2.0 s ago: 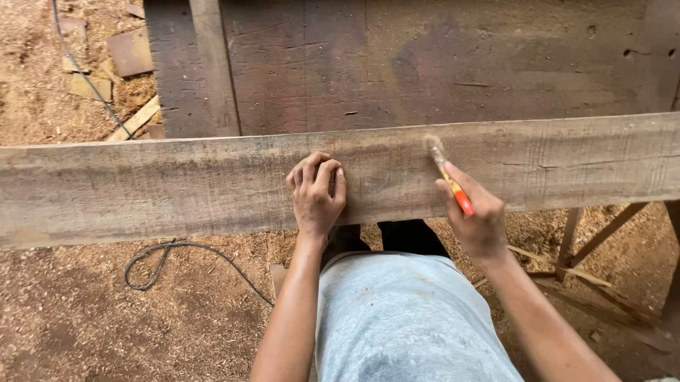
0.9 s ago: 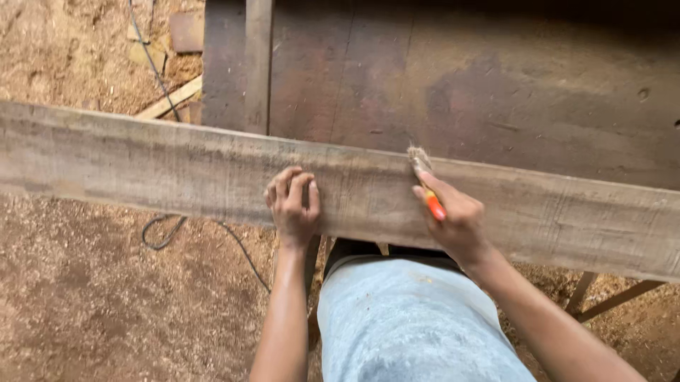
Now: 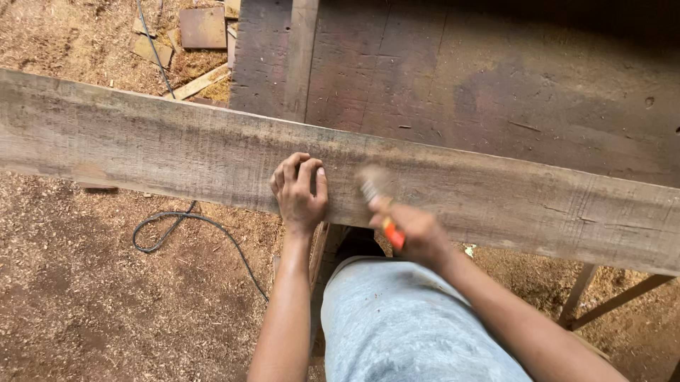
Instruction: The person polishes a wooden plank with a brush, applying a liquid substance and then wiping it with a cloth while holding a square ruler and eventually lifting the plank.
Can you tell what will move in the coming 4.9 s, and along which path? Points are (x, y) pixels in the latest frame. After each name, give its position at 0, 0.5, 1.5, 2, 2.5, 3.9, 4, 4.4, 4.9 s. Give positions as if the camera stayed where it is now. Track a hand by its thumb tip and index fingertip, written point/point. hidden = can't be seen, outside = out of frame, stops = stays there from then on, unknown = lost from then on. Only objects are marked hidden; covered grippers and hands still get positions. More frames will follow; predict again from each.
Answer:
paintbrush with orange and yellow handle: (381, 210) (383, 217) (405, 242) (450, 239) (536, 215) (352, 209) (378, 182) (359, 168) (357, 126)
left hand: (321, 173)/(318, 166) (331, 171)/(327, 162) (381, 193)/(372, 170) (388, 197)/(385, 172) (381, 186)/(383, 169) (301, 146)/(297, 140) (300, 145)/(297, 139) (292, 141)/(289, 135) (276, 139)/(270, 134)
right hand: (385, 223)/(383, 210) (385, 224)/(380, 209) (416, 242)/(418, 235) (453, 242)/(452, 246) (510, 220)/(504, 220) (360, 206)/(351, 189) (370, 187)/(359, 175) (357, 187)/(341, 169) (356, 157)/(344, 143)

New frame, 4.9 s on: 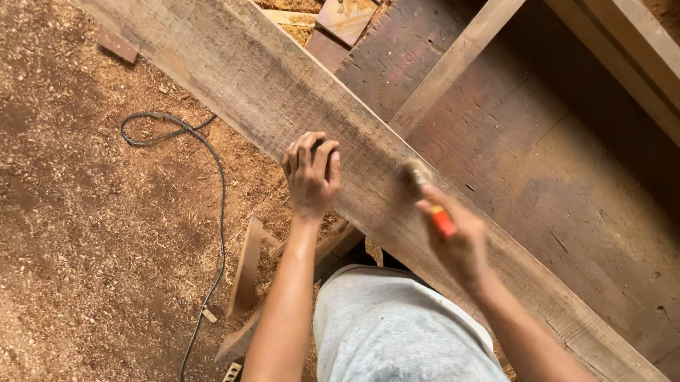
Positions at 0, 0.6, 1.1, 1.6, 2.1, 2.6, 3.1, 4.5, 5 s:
paintbrush with orange and yellow handle: (428, 198) (382, 214) (397, 184) (395, 225) (448, 307) (463, 356) (463, 349) (496, 325) (494, 318)
left hand: (335, 154)/(332, 146) (338, 152)/(331, 144) (332, 147)/(330, 142) (341, 146)/(340, 140) (386, 184)/(382, 170) (389, 212)/(394, 196) (394, 233)/(400, 218) (426, 264)/(450, 245) (433, 271)/(459, 253)
right hand: (410, 224)/(407, 206) (383, 218)/(376, 203) (387, 207)/(374, 193) (404, 249)/(392, 230) (437, 314)/(430, 293) (460, 370)/(459, 350) (461, 335)/(460, 329) (494, 326)/(495, 319) (489, 349)/(485, 340)

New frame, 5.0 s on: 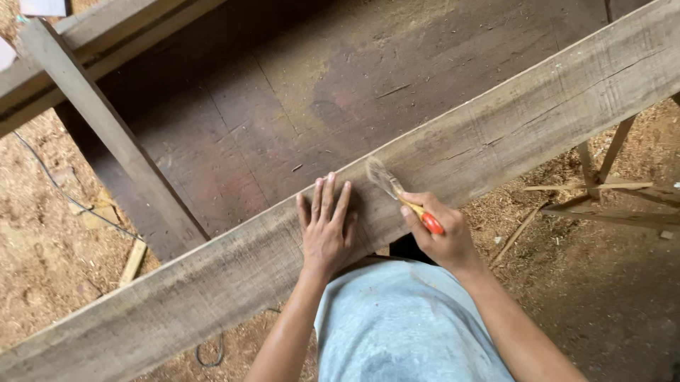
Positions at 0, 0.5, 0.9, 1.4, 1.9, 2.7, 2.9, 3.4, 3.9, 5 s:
paintbrush with orange and yellow handle: (404, 197) (428, 207) (454, 195) (512, 190) (543, 163) (517, 190) (457, 228) (508, 221) (520, 210) (554, 123)
left hand: (353, 217)/(346, 186) (373, 213)/(369, 184) (405, 207)/(400, 176) (429, 184)/(424, 160) (422, 180)/(418, 162) (405, 193)/(406, 170) (409, 195)/(410, 173) (408, 199)/(408, 174) (434, 188)/(438, 164) (482, 158)/(478, 137)
right hand: (424, 222)/(423, 215) (430, 217)/(428, 216) (469, 209)/(464, 204) (512, 187)/(507, 191) (528, 162)/(520, 167) (500, 195)/(495, 195) (475, 231)/(468, 232) (499, 229)/(492, 227) (515, 216)/(510, 213) (572, 132)/(560, 135)

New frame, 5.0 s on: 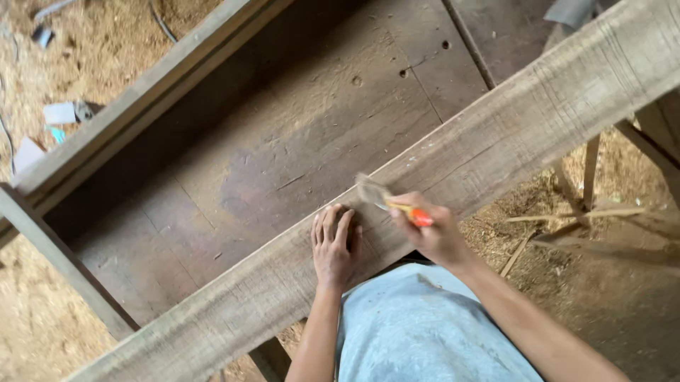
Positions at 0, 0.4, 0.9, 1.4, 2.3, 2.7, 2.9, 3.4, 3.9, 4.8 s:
paintbrush with orange and yellow handle: (393, 204) (394, 185) (407, 177) (462, 169) (458, 171) (497, 166) (501, 183) (477, 213) (499, 209) (573, 148)
left hand: (358, 229)/(349, 211) (359, 216)/(350, 196) (367, 213)/(356, 186) (369, 215)/(359, 190) (371, 204)/(358, 188) (384, 203)/(372, 187) (400, 207)/(396, 188) (405, 202)/(400, 186) (412, 198)/(407, 181) (438, 177)/(421, 155)
right hand: (406, 214)/(405, 212) (410, 193)/(409, 188) (411, 181)/(411, 177) (448, 159)/(452, 163) (462, 179)/(457, 176) (493, 177)/(487, 178) (488, 186)/(481, 185) (477, 224)/(468, 225) (514, 218)/(503, 211) (547, 135)/(544, 147)

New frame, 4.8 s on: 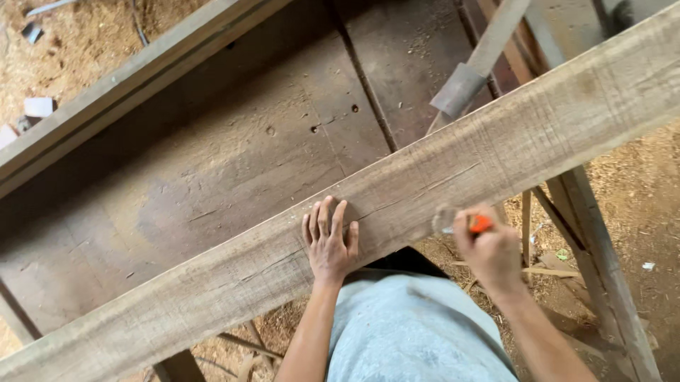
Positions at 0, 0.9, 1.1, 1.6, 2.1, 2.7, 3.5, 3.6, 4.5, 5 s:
paintbrush with orange and yellow handle: (463, 222) (476, 183) (427, 195) (499, 207) (518, 214) (416, 181) (492, 145) (458, 137) (498, 142) (546, 192)
left hand: (355, 223)/(341, 201) (347, 223)/(335, 201) (349, 220)/(336, 199) (366, 218)/(358, 194) (364, 217)/(357, 193) (369, 198)/(364, 181) (393, 189)/(374, 174) (392, 187)/(376, 173) (405, 188)/(389, 168) (407, 193)/(397, 173)
right hand: (442, 206)/(443, 215) (459, 178)/(462, 181) (438, 206)/(436, 202) (489, 206)/(487, 206) (513, 208)/(514, 211) (426, 190)/(424, 186) (484, 141)/(483, 140) (472, 150)/(471, 145) (504, 147)/(501, 151) (534, 171)/(535, 185)

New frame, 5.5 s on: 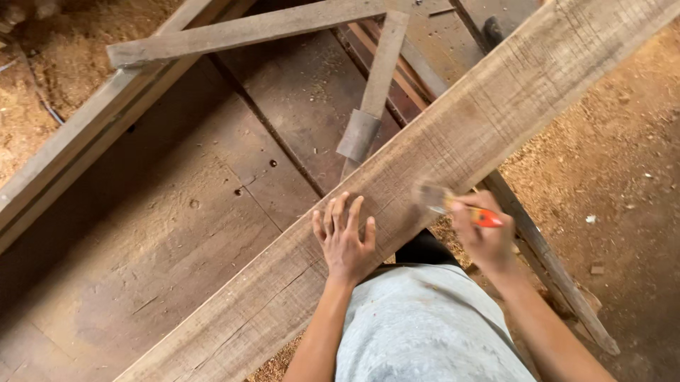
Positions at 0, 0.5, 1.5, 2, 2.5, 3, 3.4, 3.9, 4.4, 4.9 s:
paintbrush with orange and yellow handle: (457, 206) (443, 197) (502, 161) (454, 157) (457, 168) (488, 195) (494, 191) (526, 159) (512, 143) (489, 144)
left hand: (371, 221)/(358, 198) (385, 210)/(377, 190) (403, 186)/(396, 176) (401, 183)/(395, 175) (392, 187)/(387, 178) (381, 195)/(374, 186) (391, 202)/(384, 189) (406, 191)/(397, 182) (412, 189)/(405, 178) (408, 180)/(401, 171)
right hand: (452, 203)/(450, 204) (462, 214)/(461, 209) (480, 157)/(479, 163) (471, 166)/(469, 165) (459, 167)/(460, 169) (474, 186)/(476, 195) (490, 191)/(490, 192) (524, 159)/(521, 163) (520, 145)/(519, 145) (486, 158)/(477, 143)

